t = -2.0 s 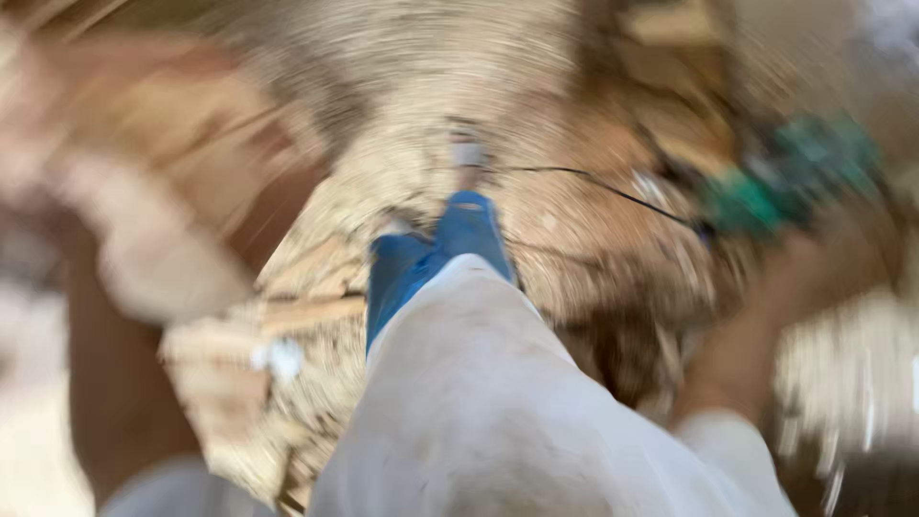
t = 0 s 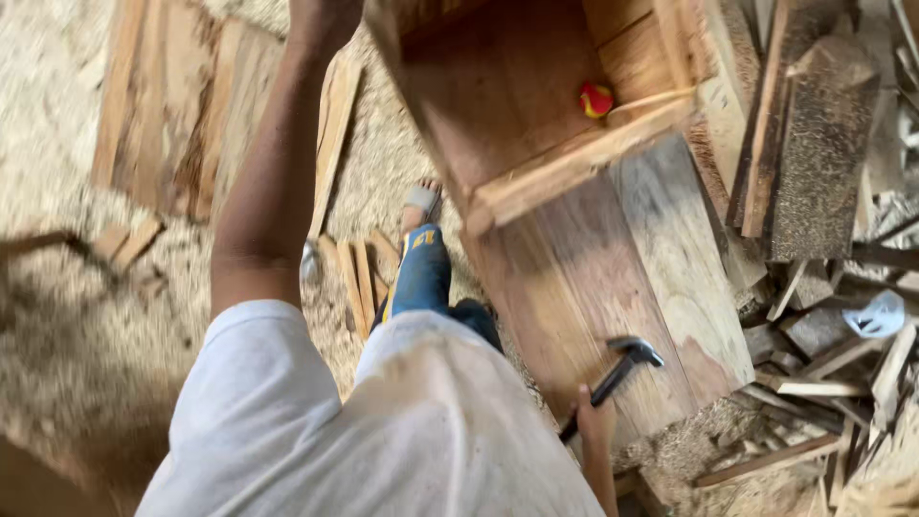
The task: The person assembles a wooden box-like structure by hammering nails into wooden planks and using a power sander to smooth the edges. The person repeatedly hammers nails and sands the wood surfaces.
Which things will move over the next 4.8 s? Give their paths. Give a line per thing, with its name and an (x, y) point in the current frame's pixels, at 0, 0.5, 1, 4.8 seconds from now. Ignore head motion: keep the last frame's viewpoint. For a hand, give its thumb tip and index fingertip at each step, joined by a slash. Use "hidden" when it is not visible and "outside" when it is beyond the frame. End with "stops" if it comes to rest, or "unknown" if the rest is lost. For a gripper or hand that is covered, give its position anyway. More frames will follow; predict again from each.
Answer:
claw hammer with black handle: (610, 381) (607, 389) (605, 381) (619, 512)
right hand: (583, 379)/(581, 388) (582, 379)/(588, 402) (580, 381)/(589, 401) (609, 489)/(608, 485)

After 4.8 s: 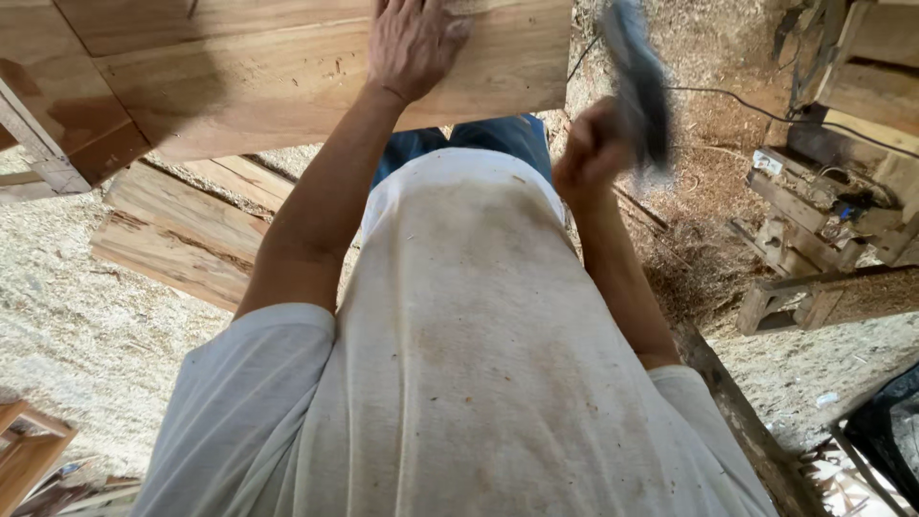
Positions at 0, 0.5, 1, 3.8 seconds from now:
claw hammer with black handle: (632, 93) (578, 26) (586, 26) outside
left hand: (468, 14)/(447, 12) (462, 14)/outside (465, 17)/outside (203, 0)/(204, 13)
right hand: (584, 94)/(591, 85) (565, 58)/(576, 66) (558, 59)/(570, 56) (600, 3)/outside

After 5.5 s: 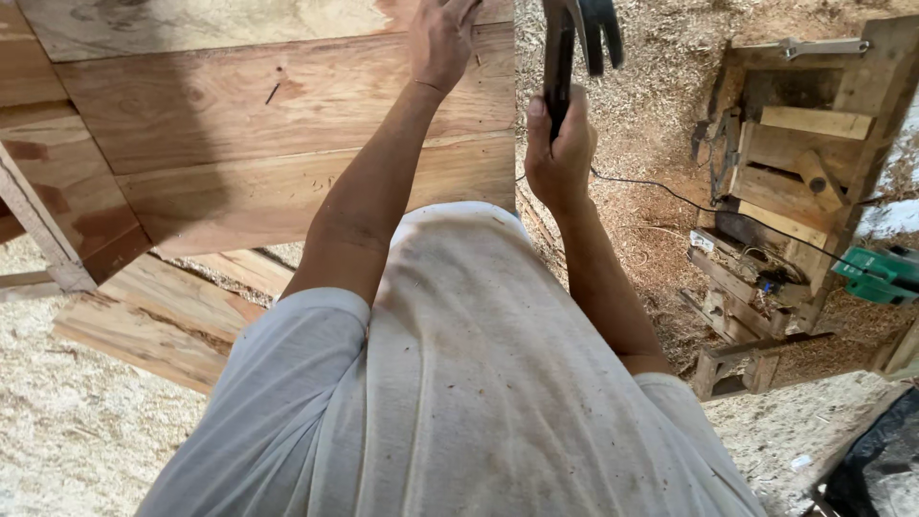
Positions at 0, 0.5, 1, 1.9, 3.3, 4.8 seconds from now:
claw hammer with black handle: (563, 57) (730, 100) (576, 67) (523, 55) outside (479, 20)
thin metal nail: (273, 93) (273, 93) (273, 93) (352, 33) hidden hidden
right hand: (535, 110)/(540, 102) (589, 121)/(577, 120) (540, 83)/(536, 90) (513, 92)/(532, 98) (487, 44)/(490, 73) outside

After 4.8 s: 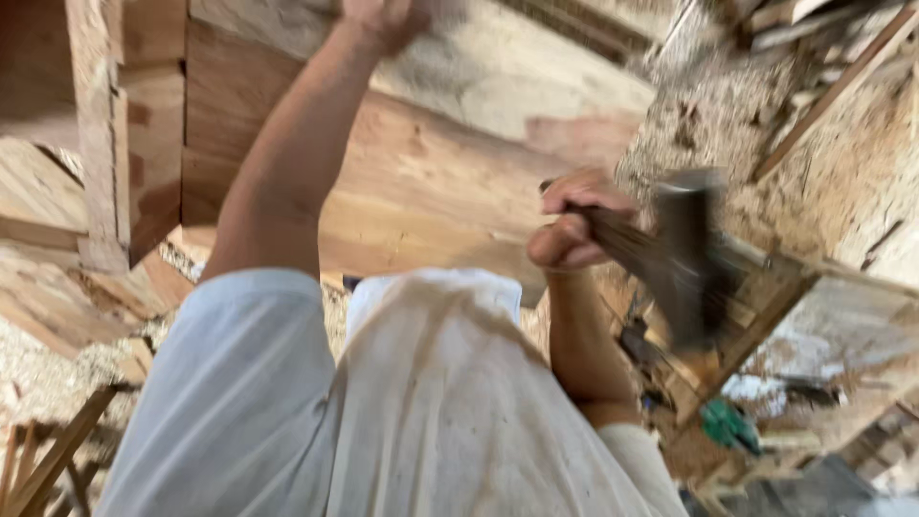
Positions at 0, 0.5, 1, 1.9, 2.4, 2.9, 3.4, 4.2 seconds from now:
claw hammer with black handle: (646, 256) (518, 68) (590, 106) (534, 228) (628, 83) (529, 63) (524, 42) (524, 53)
right hand: (550, 159)/(547, 149) (508, 120)/(520, 119) (543, 150)/(539, 148) (510, 233)/(509, 230) (628, 71)/(615, 90) (515, 56)/(517, 85) (511, 44)/(520, 73) (509, 45)/(503, 68)

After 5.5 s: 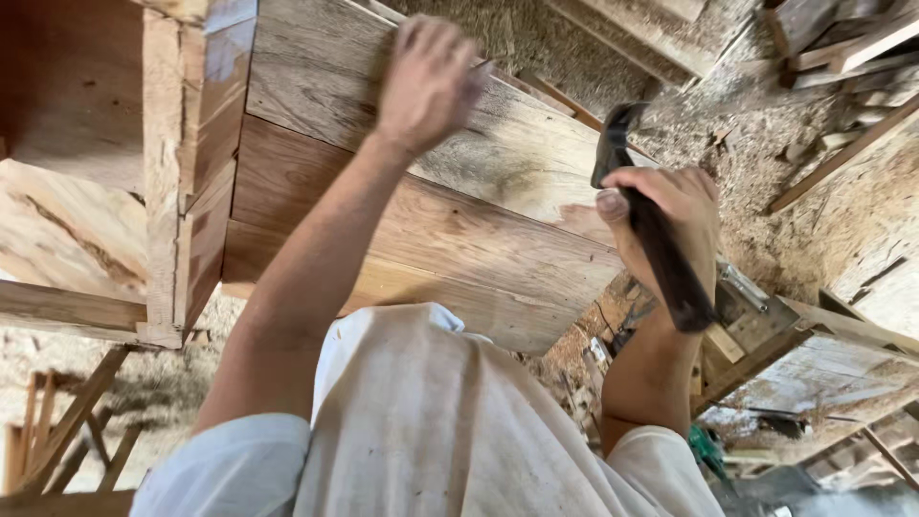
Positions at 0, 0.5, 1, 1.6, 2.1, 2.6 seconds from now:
claw hammer with black handle: (643, 223) (577, 130) (580, 239) (578, 309) (555, 311) (601, 228)
left hand: (493, 66)/(478, 58) (478, 58)/(456, 53) (514, 112)/(550, 91) (557, 177)/(555, 178) (542, 119)/(526, 122) (572, 132)/(572, 128)
right hand: (609, 192)/(624, 182) (605, 19)/(591, 65) (588, 250)/(572, 254) (592, 353)/(573, 323) (568, 367)/(542, 318) (565, 251)/(574, 241)

